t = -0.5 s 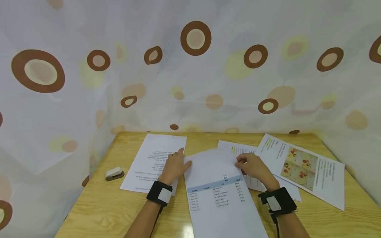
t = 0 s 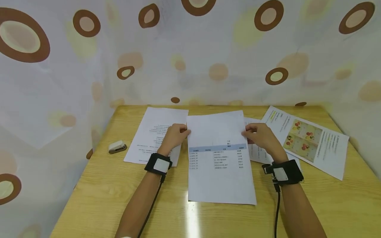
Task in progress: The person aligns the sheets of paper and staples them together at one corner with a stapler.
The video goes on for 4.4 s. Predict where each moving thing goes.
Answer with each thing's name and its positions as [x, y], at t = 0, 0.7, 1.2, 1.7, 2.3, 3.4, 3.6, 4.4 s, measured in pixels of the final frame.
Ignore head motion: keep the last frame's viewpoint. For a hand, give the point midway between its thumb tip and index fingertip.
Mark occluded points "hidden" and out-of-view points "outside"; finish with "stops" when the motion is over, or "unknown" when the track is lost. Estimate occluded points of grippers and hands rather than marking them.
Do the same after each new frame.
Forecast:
paper sheet with blue-header table: [219, 156] [196, 156] [188, 187] [201, 208] [202, 217] [212, 213] stops
paper sheet with plain black text: [157, 134] [157, 134] [157, 134] [157, 134] [157, 134] [157, 134] [156, 136] [182, 126]
left hand: [195, 132] [193, 131] [195, 140] [197, 150] [196, 157] [185, 139] [184, 141] [198, 135]
right hand: [245, 132] [242, 137] [245, 150] [243, 157] [244, 156] [244, 144] [244, 140] [235, 141]

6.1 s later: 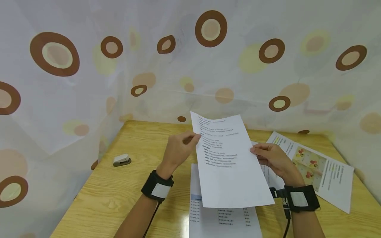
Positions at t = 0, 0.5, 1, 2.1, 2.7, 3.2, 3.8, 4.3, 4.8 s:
paper sheet with plain black text: [228, 159] [224, 156] [223, 171] [226, 194] [224, 209] stops
left hand: [203, 137] [200, 140] [200, 151] [202, 172] [201, 184] [201, 186] [224, 153] [233, 140] [234, 141]
right hand: [252, 148] [255, 151] [254, 166] [253, 187] [253, 199] [253, 200] [278, 180] [270, 175] [265, 180]

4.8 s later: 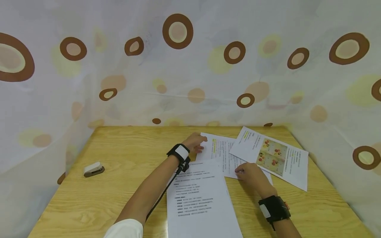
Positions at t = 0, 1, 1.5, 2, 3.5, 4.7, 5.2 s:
text sheet with yellow highlighted line: [230, 155] [230, 143] [233, 134] [230, 128] [209, 145] [202, 158] [201, 166]
left hand: [208, 138] [208, 131] [205, 122] [206, 115] [193, 134] [186, 150] [184, 160]
right hand: [238, 172] [240, 169] [231, 165] [229, 149] [233, 152] [230, 155] [229, 160]

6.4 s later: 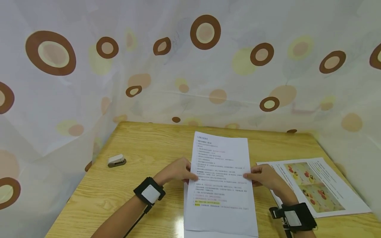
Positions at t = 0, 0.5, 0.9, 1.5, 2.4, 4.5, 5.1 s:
text sheet with yellow highlighted line: [221, 182] [221, 186] [220, 189] [218, 192] [235, 195] stops
left hand: [202, 176] [201, 180] [201, 184] [198, 188] [220, 171] [278, 163] [274, 166]
right hand: [245, 174] [243, 177] [242, 178] [240, 179] [264, 183] [342, 210] [338, 206]

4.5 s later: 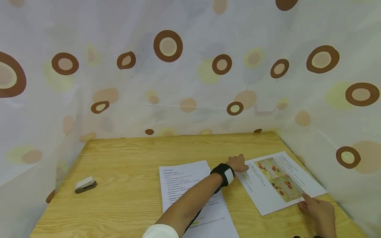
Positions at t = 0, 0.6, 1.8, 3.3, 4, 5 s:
paper sheet with colour fruit photos: [280, 179] [279, 178] [273, 178] [239, 160] [222, 162] [206, 166]
left hand: [247, 162] [244, 164] [242, 164] [210, 160] [196, 168] [181, 181]
right hand: [302, 195] [298, 192] [295, 192] [263, 166] [247, 166] [232, 167]

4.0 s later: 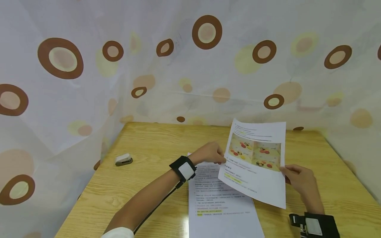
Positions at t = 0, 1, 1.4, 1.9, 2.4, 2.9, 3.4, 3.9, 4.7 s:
text sheet with yellow highlighted line: [221, 201] [221, 201] [221, 201] [221, 201] [221, 201] [221, 201] [221, 201] [221, 201] [212, 233]
paper sheet with colour fruit photos: [255, 158] [236, 160] [232, 163] [228, 168] [226, 172] [223, 178] [222, 181] [220, 183] [219, 182]
left hand: [225, 161] [209, 171] [206, 178] [202, 185] [200, 191] [199, 196] [198, 199] [199, 187] [201, 172]
right hand: [282, 166] [264, 164] [259, 166] [255, 169] [252, 172] [249, 177] [248, 179] [253, 177] [246, 179]

